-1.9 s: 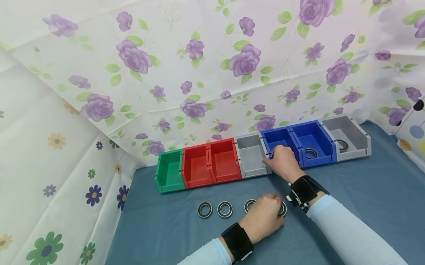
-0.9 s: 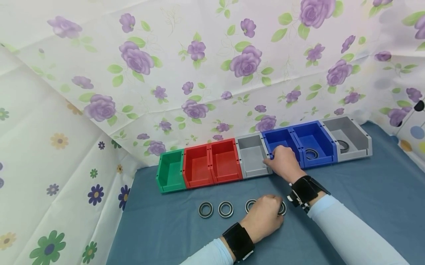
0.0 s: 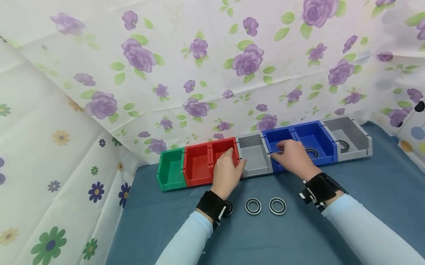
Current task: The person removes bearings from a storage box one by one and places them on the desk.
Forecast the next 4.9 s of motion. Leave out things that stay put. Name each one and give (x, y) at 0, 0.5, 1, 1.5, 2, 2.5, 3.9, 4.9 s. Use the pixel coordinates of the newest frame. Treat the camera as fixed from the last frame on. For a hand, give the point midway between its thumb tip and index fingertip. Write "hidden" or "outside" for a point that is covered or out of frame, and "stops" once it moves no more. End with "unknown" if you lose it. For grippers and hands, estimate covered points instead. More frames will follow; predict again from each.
black and silver ring bearing: (280, 156) (281, 157) (281, 157) (280, 156) (279, 152) (279, 152) (287, 153) (301, 191)
left hand: (237, 154) (241, 161) stops
right hand: (269, 151) (274, 150) (272, 152) (273, 152) (273, 156) (274, 157) (276, 152) (289, 190)

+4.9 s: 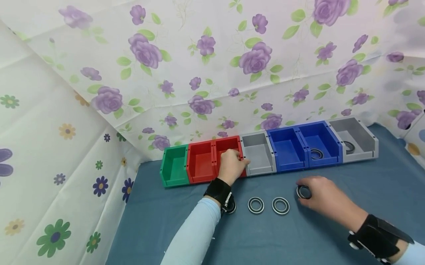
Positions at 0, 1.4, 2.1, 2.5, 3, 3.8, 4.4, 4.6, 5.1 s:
black and silver ring bearing: (304, 191) (301, 204) stops
right hand: (293, 190) (290, 205) (290, 200) (301, 163) (307, 143) (306, 148) (306, 151) (306, 151) (309, 154)

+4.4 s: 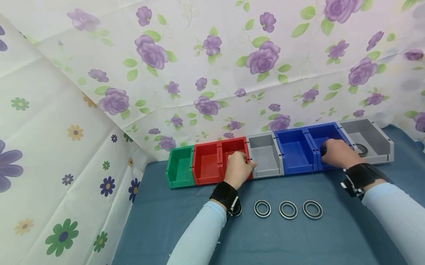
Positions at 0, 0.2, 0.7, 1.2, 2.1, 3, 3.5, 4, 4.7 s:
black and silver ring bearing: (325, 150) (325, 150) (326, 150) (327, 150) (329, 147) (337, 159) (344, 182) (341, 200) (341, 207)
right hand: (315, 153) (315, 153) (318, 157) (317, 153) (318, 147) (324, 157) (329, 181) (328, 202) (330, 210)

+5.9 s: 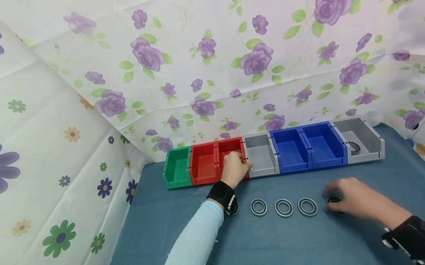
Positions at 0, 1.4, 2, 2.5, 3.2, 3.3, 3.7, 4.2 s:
right hand: (319, 198) (348, 140) (344, 143) (344, 145) (345, 147) (344, 147) (344, 146) (347, 143)

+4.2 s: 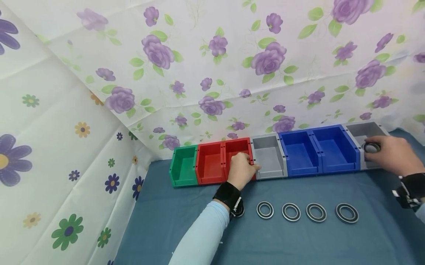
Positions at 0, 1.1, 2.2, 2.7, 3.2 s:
black and silver ring bearing: (372, 148) (385, 151) (389, 187) (381, 203) hidden
right hand: (360, 148) (371, 149) (373, 185) (365, 203) unknown

